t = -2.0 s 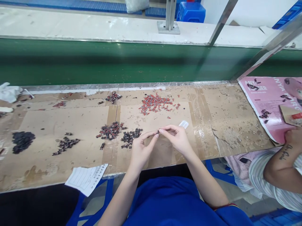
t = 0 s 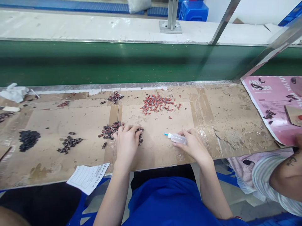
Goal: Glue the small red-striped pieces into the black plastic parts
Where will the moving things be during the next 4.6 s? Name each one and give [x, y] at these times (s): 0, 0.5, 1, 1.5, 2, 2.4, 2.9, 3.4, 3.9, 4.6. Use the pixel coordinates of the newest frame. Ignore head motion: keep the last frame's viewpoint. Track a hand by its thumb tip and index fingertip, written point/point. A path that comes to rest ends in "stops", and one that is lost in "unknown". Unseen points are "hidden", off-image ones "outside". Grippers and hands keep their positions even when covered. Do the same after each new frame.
small glue bottle with teal nozzle: [177, 139] [186, 131] [177, 129] [176, 128] [176, 128] [185, 126] [190, 125] [190, 125] [190, 125] [185, 126]
small red-striped piece: hidden hidden hidden hidden hidden hidden [167, 119] [159, 129] [160, 130] hidden
left hand: [139, 130]/[140, 130] [157, 134]/[160, 136] [157, 134]/[159, 135] [157, 134]/[160, 136] [157, 134]/[159, 135] [157, 134]/[158, 135] [154, 132]/[155, 131] [158, 132]/[158, 130] [158, 134]/[159, 132] [124, 126]/[126, 124]
right hand: [175, 144]/[178, 137] [184, 129]/[182, 129] [173, 126]/[173, 129] [174, 126]/[173, 129] [174, 127]/[173, 129] [181, 123]/[192, 117] [167, 119]/[165, 120] [159, 127]/[158, 128] [159, 131]/[161, 130] [182, 130]/[180, 120]

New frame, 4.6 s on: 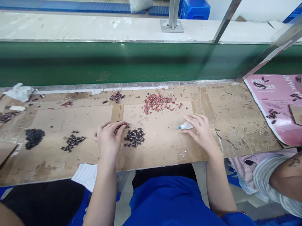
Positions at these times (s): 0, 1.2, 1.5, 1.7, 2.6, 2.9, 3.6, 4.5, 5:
small glue bottle with teal nozzle: [187, 126] [182, 132] [180, 133] [179, 133] [180, 132] [185, 132] [180, 128] stops
small black plastic part: hidden [160, 135] [161, 135] [161, 135] [161, 135] [160, 134] [157, 130] [159, 131] [158, 137]
small red-striped piece: hidden hidden hidden hidden hidden hidden [171, 109] [159, 131] [158, 137]
left hand: [125, 125]/[127, 123] [160, 137]/[162, 135] [159, 136]/[161, 135] [159, 136]/[160, 135] [159, 135]/[160, 134] [157, 134]/[160, 134] [156, 133]/[157, 132] [159, 136]/[159, 133] [157, 139]/[158, 137]
right hand: [183, 130]/[181, 119] [177, 130]/[177, 134] [174, 132]/[174, 134] [173, 132]/[172, 134] [175, 131]/[174, 134] [178, 130]/[184, 125] [173, 110]/[171, 111] [159, 132]/[160, 130] [158, 139]/[161, 135]

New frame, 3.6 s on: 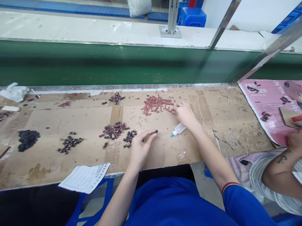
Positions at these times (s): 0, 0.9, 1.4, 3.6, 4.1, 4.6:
small black plastic part: [156, 131] [159, 132] [158, 138] hidden hidden hidden
small red-striped piece: [170, 110] [159, 132] [158, 138] hidden hidden hidden
right hand: [171, 112]/[170, 113] [159, 133]/[160, 131] [158, 140]/[161, 136] [175, 133]/[174, 130] [179, 134]/[179, 125] [180, 130]/[177, 124]

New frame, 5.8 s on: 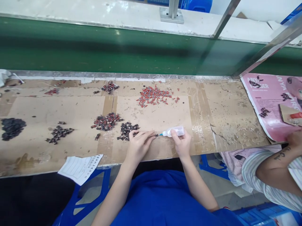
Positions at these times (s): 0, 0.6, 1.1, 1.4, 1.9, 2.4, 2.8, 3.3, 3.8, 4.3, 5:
small glue bottle with teal nozzle: [174, 132] [173, 131] [172, 132] [178, 130] [180, 122] stops
small black plastic part: [156, 135] [156, 135] [156, 135] [156, 135] [146, 136] [147, 127] [151, 127] [155, 129] [155, 132] [149, 133] hidden
small red-striped piece: hidden hidden hidden hidden hidden [164, 107] [152, 126] [155, 128] [156, 132] [150, 133] hidden
left hand: [154, 135]/[155, 133] [154, 135]/[154, 136] [154, 135]/[155, 136] [153, 134]/[154, 135] [142, 136]/[145, 137] [146, 130]/[146, 127] [150, 130]/[150, 128] [154, 133]/[154, 130] [155, 135]/[155, 132] [147, 134]/[146, 132] [128, 121]/[132, 123]
right hand: [171, 130]/[172, 133] [171, 130]/[172, 132] [171, 130]/[171, 132] [175, 127]/[176, 127] [167, 103]/[166, 104] [165, 109]/[160, 110] [153, 126]/[151, 126] [157, 130]/[152, 130] [158, 132]/[155, 133] [154, 133]/[153, 129] [173, 121]/[179, 120]

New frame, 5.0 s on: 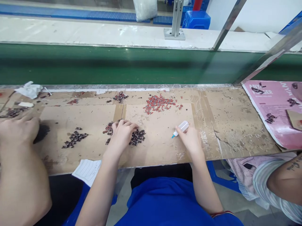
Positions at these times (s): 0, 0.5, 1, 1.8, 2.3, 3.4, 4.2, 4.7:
small glue bottle with teal nozzle: [181, 129] [183, 129] [179, 134] [178, 134] [178, 134] [183, 128] stops
small red-striped piece: hidden hidden hidden hidden hidden [182, 106] [160, 131] [160, 134]
left hand: [135, 127]/[138, 129] [159, 138]/[162, 139] [158, 138]/[160, 139] [158, 138]/[159, 139] [158, 137]/[159, 139] [153, 138]/[156, 136] [156, 136]/[158, 135] [156, 137]/[158, 136]
right hand: [177, 127]/[182, 127] [179, 130]/[180, 129] [174, 132]/[176, 135] [174, 132]/[174, 134] [174, 132]/[173, 134] [183, 106]/[182, 107] [162, 134]/[158, 134] [162, 135]/[157, 136]

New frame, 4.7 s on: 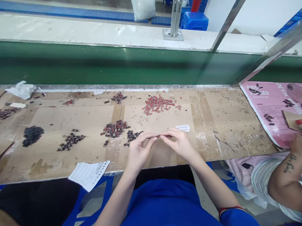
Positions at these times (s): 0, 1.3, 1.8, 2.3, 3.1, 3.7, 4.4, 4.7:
small glue bottle with teal nozzle: [183, 129] [183, 129] [183, 129] [182, 127] [188, 130] [195, 132] [190, 136] [186, 135]
left hand: [155, 138]/[157, 137] [159, 141]/[158, 140] [127, 132]/[127, 130] [131, 127]/[133, 130] [149, 137]/[149, 137] [130, 130]/[133, 130] [163, 137]/[164, 135] [163, 137]/[166, 138]
right hand: [161, 136]/[157, 137] [160, 141]/[158, 139] [167, 133]/[166, 123] [183, 131]/[184, 126] [194, 129]/[187, 128] [194, 132]/[193, 130] [188, 133]/[186, 139] [183, 132]/[180, 136]

